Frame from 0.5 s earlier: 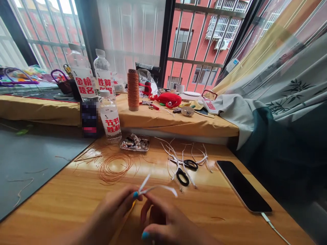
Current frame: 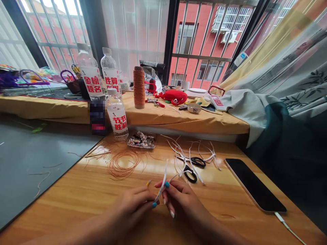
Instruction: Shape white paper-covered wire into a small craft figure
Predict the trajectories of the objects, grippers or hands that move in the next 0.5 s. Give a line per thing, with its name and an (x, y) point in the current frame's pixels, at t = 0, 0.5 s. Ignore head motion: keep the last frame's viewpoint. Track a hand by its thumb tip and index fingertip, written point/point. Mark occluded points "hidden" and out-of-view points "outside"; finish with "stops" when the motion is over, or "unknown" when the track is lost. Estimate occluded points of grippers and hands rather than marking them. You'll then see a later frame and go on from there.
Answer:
white paper-covered wire: (162, 187) (156, 194)
left hand: (154, 203)/(161, 206) (152, 198)/(153, 205)

